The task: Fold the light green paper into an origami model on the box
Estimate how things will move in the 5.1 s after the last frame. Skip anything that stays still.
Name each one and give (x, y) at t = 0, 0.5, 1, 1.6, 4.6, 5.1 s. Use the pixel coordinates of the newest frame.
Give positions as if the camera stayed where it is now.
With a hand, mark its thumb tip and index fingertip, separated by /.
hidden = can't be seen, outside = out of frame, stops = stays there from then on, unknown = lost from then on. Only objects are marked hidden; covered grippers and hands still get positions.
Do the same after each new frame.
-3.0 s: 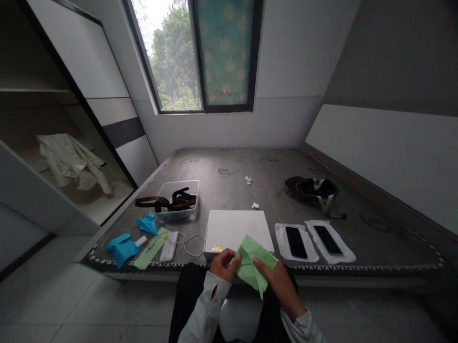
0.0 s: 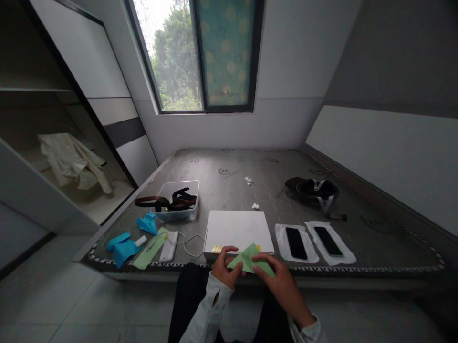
light green origami paper: (250, 261) (246, 258) (244, 251) (248, 257) (254, 275) (254, 271)
right hand: (254, 266)/(253, 261) (251, 261)/(253, 252) (250, 265)/(245, 246) (254, 261)/(246, 248) (264, 260)/(257, 250) (255, 258)/(253, 245)

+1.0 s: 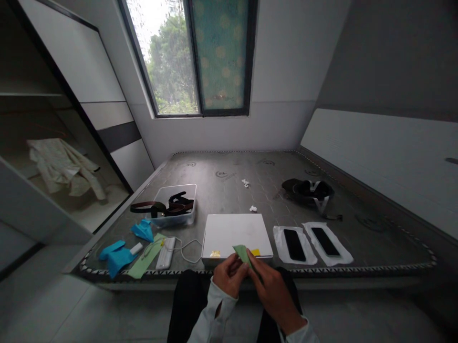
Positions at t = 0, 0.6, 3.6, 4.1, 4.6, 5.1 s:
light green origami paper: (243, 255) (246, 262) (253, 280) (253, 276) (251, 277) (251, 284)
right hand: (249, 270)/(244, 250) (253, 266)/(245, 252) (263, 264)/(255, 254) (254, 263)/(251, 249) (249, 267)/(249, 260) (256, 265)/(255, 267)

